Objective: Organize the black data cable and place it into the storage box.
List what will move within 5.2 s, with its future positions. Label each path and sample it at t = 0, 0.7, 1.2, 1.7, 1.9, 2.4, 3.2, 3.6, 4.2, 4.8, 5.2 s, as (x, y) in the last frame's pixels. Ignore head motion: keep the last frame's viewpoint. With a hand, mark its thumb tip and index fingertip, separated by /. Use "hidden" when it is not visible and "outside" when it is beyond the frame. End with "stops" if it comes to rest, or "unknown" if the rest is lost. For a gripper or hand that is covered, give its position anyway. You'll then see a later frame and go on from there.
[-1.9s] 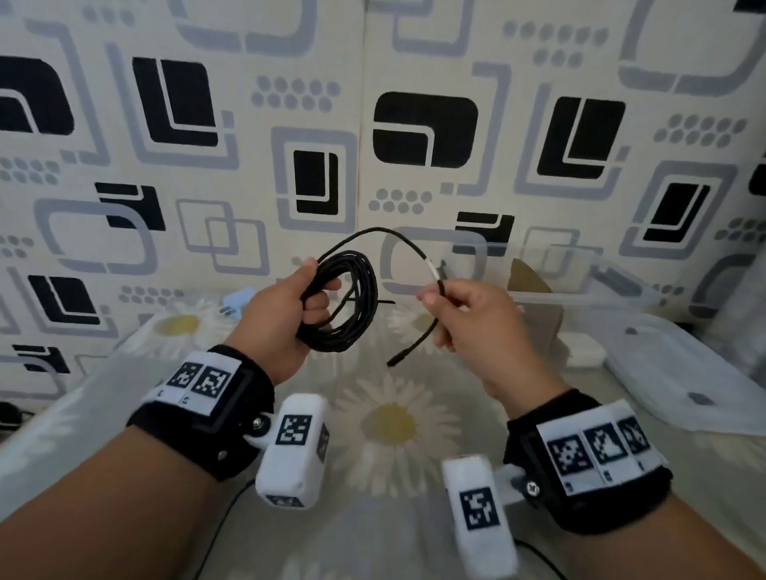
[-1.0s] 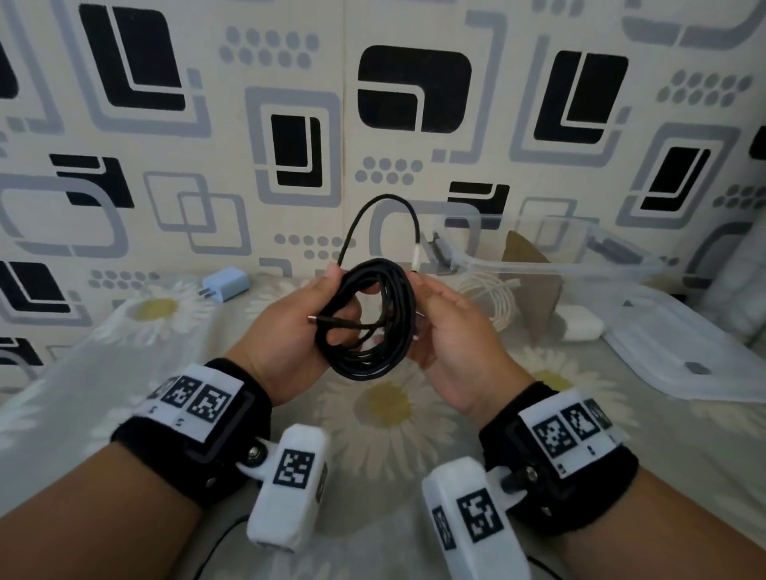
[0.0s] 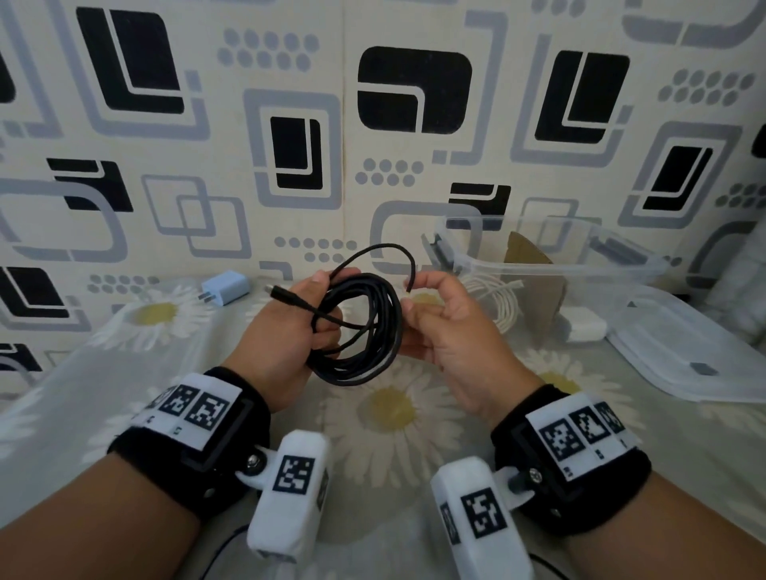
black coiled data cable: (357, 325) (362, 335) (360, 334) (362, 344) (358, 347) (368, 355) (386, 324) (384, 325) (391, 316) (384, 319) (382, 316)
left hand: (323, 272)/(362, 277) (331, 274)/(368, 288) (339, 275)/(365, 280) (335, 276)/(368, 288) (332, 276)/(364, 291) (349, 286)/(381, 297) (340, 273)/(356, 284) (307, 256)/(324, 258) (326, 306)/(352, 289) (332, 310)/(358, 301) (348, 303)/(364, 286)
right hand: (395, 304)/(395, 289) (413, 292)/(394, 288) (389, 322)/(389, 316) (374, 345)/(360, 327) (384, 325)/(364, 326) (380, 299)/(381, 336) (414, 283)/(405, 319) (414, 283)/(403, 320) (427, 277)/(403, 291) (424, 280)/(397, 304) (431, 272)/(385, 279)

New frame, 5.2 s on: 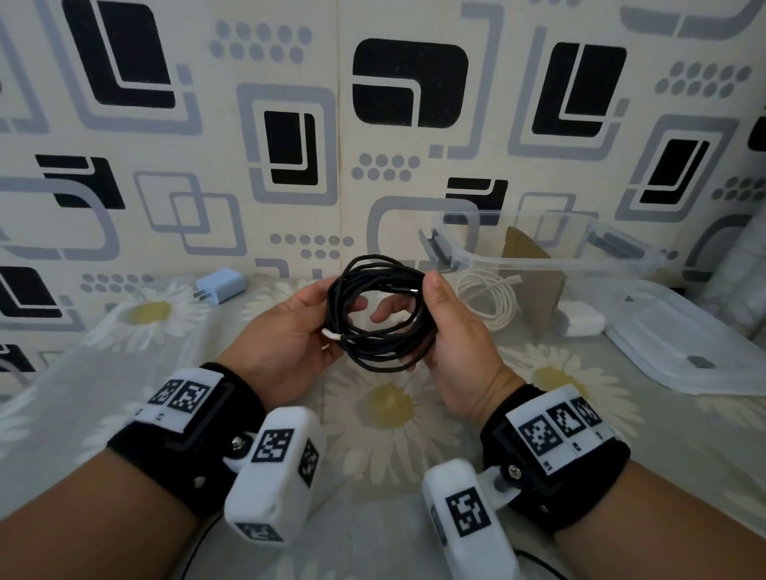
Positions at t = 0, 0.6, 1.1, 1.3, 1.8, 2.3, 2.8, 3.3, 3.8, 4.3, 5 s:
black coiled data cable: (381, 312) (369, 323) (377, 304) (375, 304) (373, 307) (363, 317) (358, 337) (357, 343) (357, 345) (353, 349) (485, 180)
left hand: (345, 299)/(362, 282) (336, 288)/(361, 279) (302, 258)/(347, 278) (365, 277)/(346, 276) (346, 298)/(352, 286) (341, 295)/(348, 270) (347, 302)/(355, 284) (341, 299)/(355, 288) (345, 300)/(355, 290) (327, 277)/(354, 298) (408, 144)/(420, 157)
right hand: (430, 267)/(383, 275) (408, 294)/(368, 303) (418, 285)/(380, 294) (414, 284)/(382, 293) (412, 288)/(379, 292) (398, 298)/(372, 306) (383, 309)/(381, 322) (382, 314)/(401, 313) (374, 331)/(398, 321) (377, 334)/(385, 330) (509, 173)/(524, 174)

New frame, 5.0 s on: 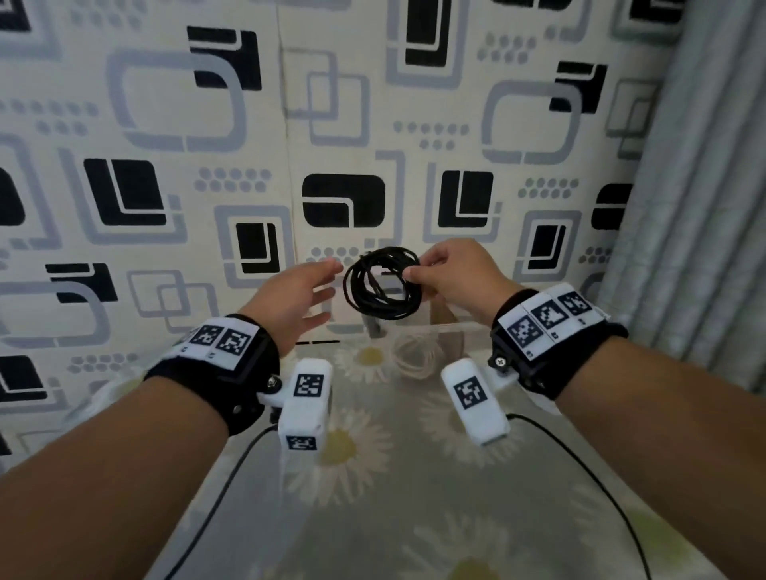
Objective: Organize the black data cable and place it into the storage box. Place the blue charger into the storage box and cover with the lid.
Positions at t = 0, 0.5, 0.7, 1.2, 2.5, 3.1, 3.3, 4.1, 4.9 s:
black coiled data cable: (383, 283) (417, 291) (412, 305) (412, 323) (411, 333) stops
blue charger: (202, 358) (202, 358) (202, 358) (202, 358) (202, 358) (202, 358) (202, 358) (200, 354) (281, 330)
left hand: (335, 259)/(346, 264) (382, 276)/(384, 276) (387, 289)/(388, 281) (392, 306)/(388, 291) (381, 295)/(379, 282) (274, 295)/(272, 286) (222, 321)/(222, 317) (208, 366)/(189, 359) (281, 346)/(280, 322)
right hand: (405, 272)/(415, 273) (431, 277)/(445, 280) (429, 291)/(434, 290) (427, 304)/(431, 307) (400, 297)/(406, 307) (287, 280)/(292, 292) (261, 305)/(269, 319) (249, 341)/(254, 352) (270, 352)/(283, 316)

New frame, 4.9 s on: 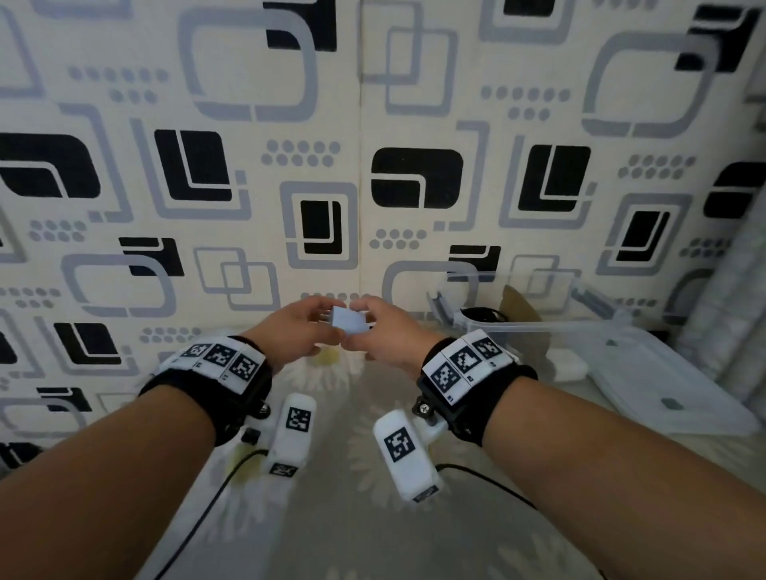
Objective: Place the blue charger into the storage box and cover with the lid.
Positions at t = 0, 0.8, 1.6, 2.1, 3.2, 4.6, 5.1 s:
blue charger: (349, 319) (544, 252) (578, 282) (560, 302) (554, 352) (495, 354) (495, 354)
clear plastic storage box: (527, 335) (527, 335) (537, 328) (528, 336) (528, 334) (466, 345) (467, 348)
left hand: (349, 337)/(346, 309) (446, 279)/(435, 281) (468, 322)/(446, 295) (455, 330)/(432, 294) (456, 348)/(435, 297) (391, 326)/(378, 300) (432, 257)/(417, 244)
right hand: (337, 341)/(348, 303) (525, 254)/(542, 259) (571, 287)/(587, 291) (565, 313)/(578, 294) (578, 329)/(582, 339) (544, 313)/(548, 308) (604, 293)/(597, 304)

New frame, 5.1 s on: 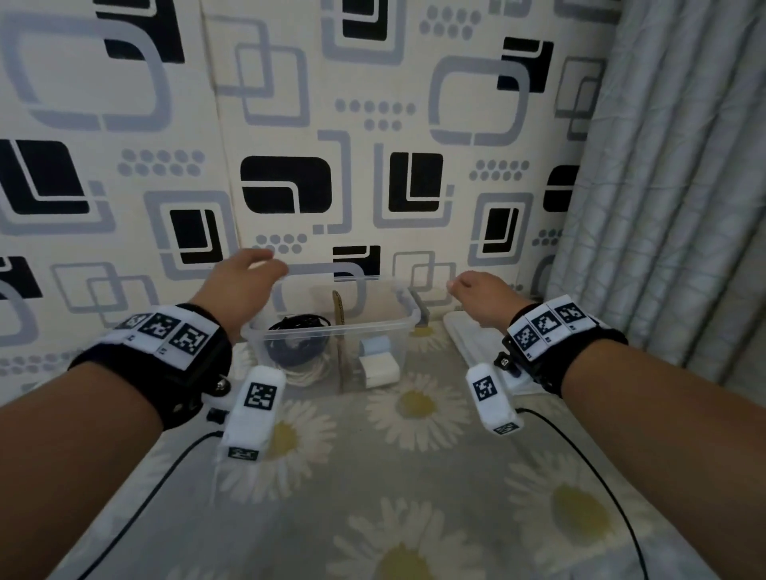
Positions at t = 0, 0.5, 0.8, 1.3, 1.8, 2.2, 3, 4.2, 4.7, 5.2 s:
white box lid: (485, 347) (485, 347) (485, 347) (493, 352) (487, 331) (480, 309) (413, 281) (338, 274) (340, 298) (340, 303)
left hand: (286, 257)/(278, 246) (481, 256)/(487, 250) (506, 316)/(502, 317) (504, 343)/(490, 349) (526, 388)/(493, 343) (494, 327)/(501, 326) (373, 253)/(368, 255) (250, 266)/(258, 272) (256, 287)/(254, 310) (262, 293)/(255, 288)
right hand: (452, 279)/(453, 290) (528, 308)/(534, 313) (552, 327)/(552, 341) (557, 329)/(560, 350) (547, 332)/(544, 333) (537, 277)/(527, 297) (492, 273)/(486, 289) (400, 262)/(395, 259) (410, 288)/(411, 294) (401, 286)/(400, 276)

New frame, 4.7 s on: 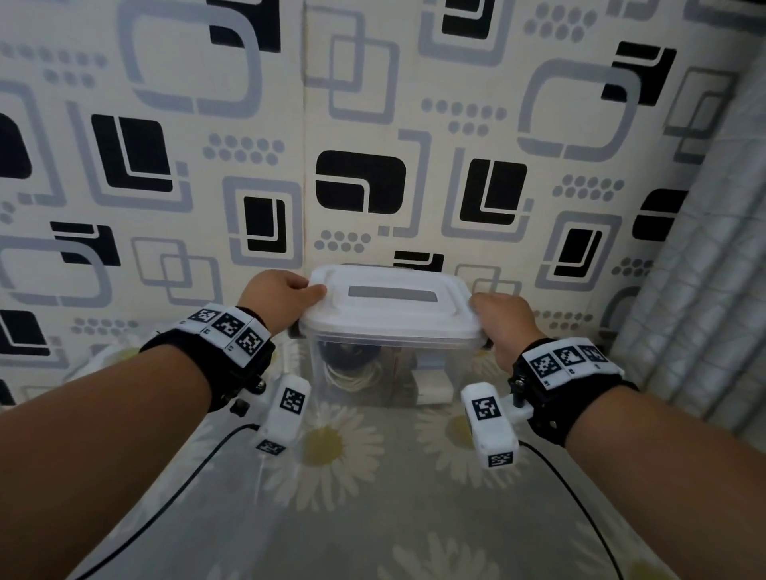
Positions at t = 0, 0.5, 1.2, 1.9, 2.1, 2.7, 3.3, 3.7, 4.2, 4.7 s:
left hand: (319, 283)/(313, 306) (323, 290)/(316, 284) (320, 295)/(305, 281) (320, 296)/(297, 256) (322, 293)/(303, 257) (434, 317)/(435, 307) (443, 316)/(435, 308) (438, 313)/(433, 300) (385, 289)/(391, 279) (334, 306)/(323, 325)
right hand: (475, 304)/(477, 312) (466, 302)/(465, 290) (457, 308)/(460, 302) (460, 308)/(462, 300) (460, 307)/(462, 299) (453, 318)/(463, 325) (460, 319)/(458, 317) (461, 318)/(455, 315) (463, 301)/(454, 321) (461, 311)/(452, 339)

